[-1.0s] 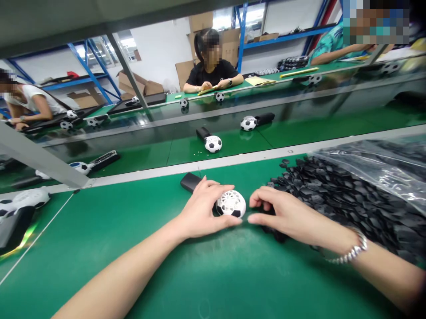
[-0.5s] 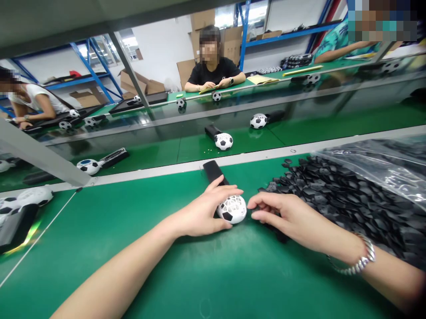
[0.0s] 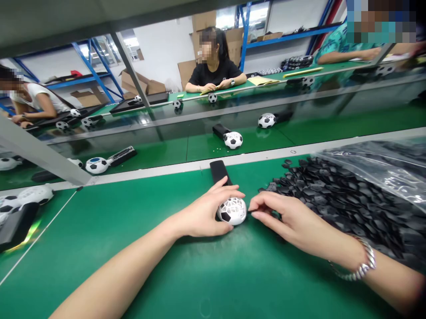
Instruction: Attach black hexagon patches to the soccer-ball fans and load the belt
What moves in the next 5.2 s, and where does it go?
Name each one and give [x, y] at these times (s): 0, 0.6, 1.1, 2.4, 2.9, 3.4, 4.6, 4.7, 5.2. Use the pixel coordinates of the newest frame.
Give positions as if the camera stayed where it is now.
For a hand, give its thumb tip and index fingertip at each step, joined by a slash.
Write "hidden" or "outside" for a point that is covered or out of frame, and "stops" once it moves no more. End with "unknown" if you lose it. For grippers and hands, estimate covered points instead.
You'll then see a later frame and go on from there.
black hexagon patch: [252, 211] [243, 214] [242, 219] hidden hidden hidden hidden hidden hidden
black hexagon patch: hidden hidden hidden [245, 213] [240, 210] stops
left hand: [230, 230]/[247, 198] [247, 222]/[250, 201] [249, 232]/[250, 205] [239, 228]/[243, 198] [241, 218]/[242, 199] [235, 215]/[241, 201] [234, 212]/[238, 198] [233, 212]/[238, 197] [234, 212]/[241, 199]
right hand: [255, 213]/[251, 215] [244, 213]/[249, 215] [256, 200]/[260, 196] [249, 212]/[246, 216] [242, 209]/[244, 212] [238, 208]/[244, 212] [238, 205]/[238, 207] [238, 205]/[237, 209] [236, 204]/[246, 208]

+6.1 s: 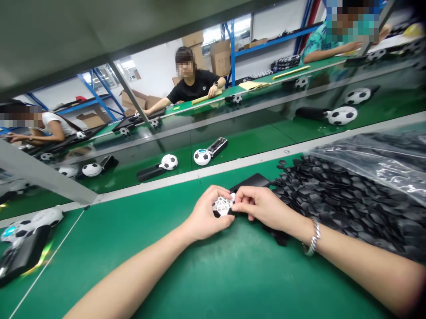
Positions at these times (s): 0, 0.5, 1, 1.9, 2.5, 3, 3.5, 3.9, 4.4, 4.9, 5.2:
soccer-ball fan with black handle: [224, 206] [225, 203] [219, 203] [217, 204] [217, 205] [218, 205] [186, 157] [187, 148] [198, 150] stops
soccer-ball fan with black handle: [202, 157] [202, 157] [202, 157] [202, 157] [202, 157] [202, 157] [265, 136] [277, 122] [217, 199] [219, 200] [223, 201]
black hexagon patch: hidden hidden hidden [239, 215] [232, 211] [228, 212] hidden hidden hidden hidden hidden
left hand: [232, 217]/[232, 201] [230, 215]/[233, 201] [227, 220]/[226, 193] [226, 221]/[228, 196] [223, 223]/[231, 199] [228, 216]/[231, 200] [195, 163]/[190, 155] [206, 161]/[194, 145] [210, 221]/[211, 189] [218, 224]/[215, 196] [220, 219]/[220, 187]
right hand: [232, 206]/[239, 209] [233, 207]/[240, 209] [231, 209]/[227, 203] [251, 214]/[244, 221] [236, 209]/[233, 213] [231, 208]/[235, 212] [254, 145]/[261, 133] [266, 130]/[270, 120] [248, 200]/[245, 199] [259, 202]/[247, 204] [259, 203]/[251, 208]

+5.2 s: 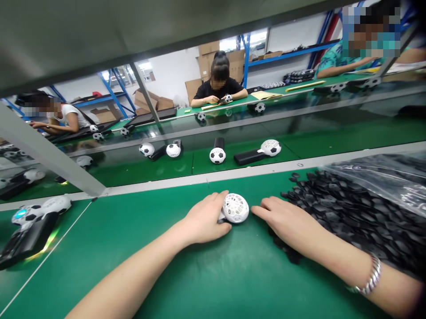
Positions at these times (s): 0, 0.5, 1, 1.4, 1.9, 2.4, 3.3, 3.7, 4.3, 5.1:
soccer-ball fan with black handle: [234, 208] [235, 206] [237, 206] [237, 206] [240, 205] [243, 209] [237, 206] [238, 205] [243, 208] [241, 209]
black hexagon patch: hidden [256, 210] [255, 213] [245, 221] [242, 217] [236, 223] [229, 216] [228, 216] hidden hidden
black hexagon patch: hidden hidden hidden hidden hidden hidden [246, 219] [245, 216] [239, 224] [230, 217]
left hand: [230, 228]/[230, 194] [230, 223]/[230, 191] [235, 223]/[236, 187] [247, 228]/[239, 189] [243, 222]/[240, 193] [224, 217]/[246, 196] [251, 229]/[241, 195] [251, 224]/[240, 196] [247, 236]/[247, 198] [233, 230]/[252, 203]
right hand: [271, 215]/[262, 220] [260, 210]/[252, 208] [261, 213]/[251, 212] [249, 219]/[246, 223] [247, 215]/[249, 206] [288, 197]/[284, 204] [251, 217]/[246, 221] [249, 212]/[250, 211] [270, 209]/[270, 208] [276, 208]/[267, 210]

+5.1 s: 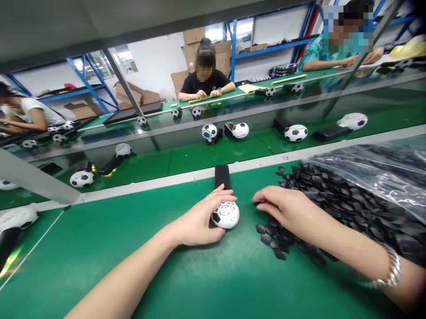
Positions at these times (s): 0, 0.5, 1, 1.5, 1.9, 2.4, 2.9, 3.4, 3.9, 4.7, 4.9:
soccer-ball fan with black handle: [226, 213] [226, 212] [227, 212] [221, 207] [219, 207] [219, 206] [219, 205] [220, 204] [224, 204] [220, 205] [222, 202]
black hexagon patch: [256, 204] [237, 219] [233, 219] [222, 214] [215, 214] [215, 212] [213, 212] hidden hidden hidden hidden
black hexagon patch: hidden hidden hidden [262, 208] [256, 203] [255, 203] [237, 206] [230, 211] [232, 210] [229, 213] [231, 208]
left hand: [220, 231]/[239, 202] [236, 233]/[240, 202] [234, 226]/[242, 206] [229, 226]/[232, 196] [223, 225]/[229, 195] [221, 223]/[227, 195] [219, 224]/[226, 191] [231, 218]/[226, 193] stops
right hand: [263, 204]/[254, 206] [239, 215]/[237, 220] [232, 216]/[238, 218] [273, 205]/[274, 216] [273, 204]/[277, 214] [260, 203]/[257, 207] [241, 205]/[237, 209] [234, 209]/[232, 214] [231, 211]/[237, 212] [227, 214]/[232, 208] [229, 211]/[233, 208]

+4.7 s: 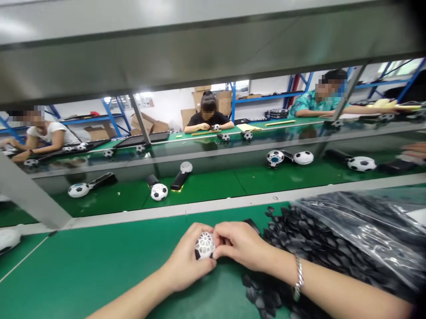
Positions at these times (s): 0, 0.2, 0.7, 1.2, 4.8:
soccer-ball fan with black handle: [206, 245] [209, 241] [201, 244] [200, 241] [260, 183]
soccer-ball fan with black handle: [79, 190] [79, 190] [79, 190] [79, 190] [138, 168]
left hand: [210, 260]/[216, 237] [213, 259]/[216, 234] [217, 262]/[215, 231] [214, 261]/[215, 231] [150, 175]/[143, 163]

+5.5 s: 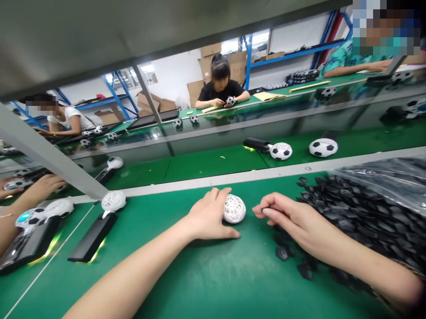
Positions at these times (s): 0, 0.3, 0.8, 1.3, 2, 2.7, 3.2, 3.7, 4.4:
soccer-ball fan with black handle: [233, 209] [236, 210] [240, 213] [241, 214] [245, 215] [242, 214] [240, 215] [241, 215] [247, 223]
black hexagon patch: [262, 211] [258, 215] [248, 227] [247, 226] [249, 227] [236, 224] [233, 223] [233, 223] hidden
black hexagon patch: hidden hidden hidden hidden hidden hidden [256, 227] [251, 224] [244, 234]
left hand: [240, 232]/[232, 189] [239, 229]/[229, 192] [248, 234]/[239, 196] [250, 232]/[241, 199] [249, 233]/[244, 202] [220, 219]/[247, 198] [244, 235]/[245, 198] [252, 231]/[246, 201] [246, 244]/[254, 207]
right hand: [265, 209]/[260, 213] [260, 214]/[253, 215] [254, 225]/[253, 231] [250, 226]/[253, 230] [254, 224]/[256, 212] [291, 247]/[280, 252] [264, 223]/[257, 229] [254, 221]/[256, 226] [274, 222]/[276, 224]

